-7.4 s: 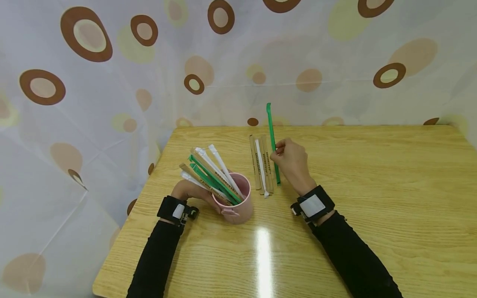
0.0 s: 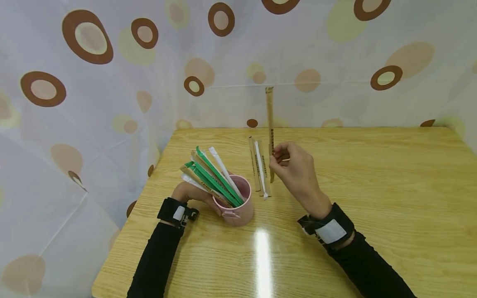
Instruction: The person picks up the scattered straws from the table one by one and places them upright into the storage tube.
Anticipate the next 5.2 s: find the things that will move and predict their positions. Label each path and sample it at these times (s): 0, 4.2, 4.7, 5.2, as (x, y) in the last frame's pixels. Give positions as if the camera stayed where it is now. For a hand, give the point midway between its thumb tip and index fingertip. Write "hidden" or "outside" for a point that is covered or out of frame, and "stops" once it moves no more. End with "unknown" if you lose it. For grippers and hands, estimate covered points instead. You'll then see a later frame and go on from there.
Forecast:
brown paper-wrapped straw: (271, 134) (223, 173) stops
thin brown paper-wrapped straw: (265, 169) (278, 141) (285, 136) (282, 136)
right hand: (277, 156) (284, 151) (289, 148) (286, 148)

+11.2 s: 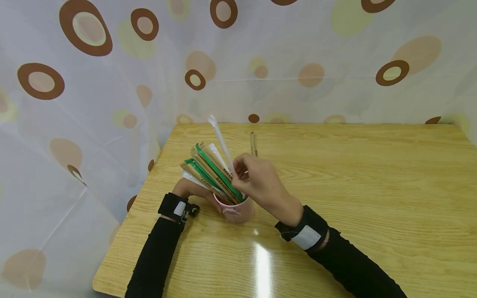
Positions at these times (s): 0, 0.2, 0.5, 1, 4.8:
white wrapped straw: (224, 149) (219, 156) (218, 157) (222, 170) (222, 170)
brown paper-wrapped straw: (256, 147) (256, 147) (256, 147) (256, 147) (277, 129)
right hand: (241, 171) (238, 176) (238, 178) (241, 178) (283, 147)

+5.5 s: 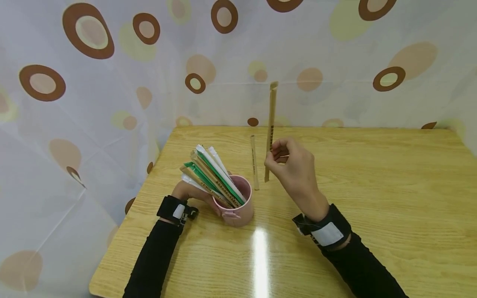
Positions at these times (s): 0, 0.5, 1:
brown paper-wrapped straw: (271, 132) (231, 155) (224, 163)
right hand: (276, 152) (244, 177) (241, 183)

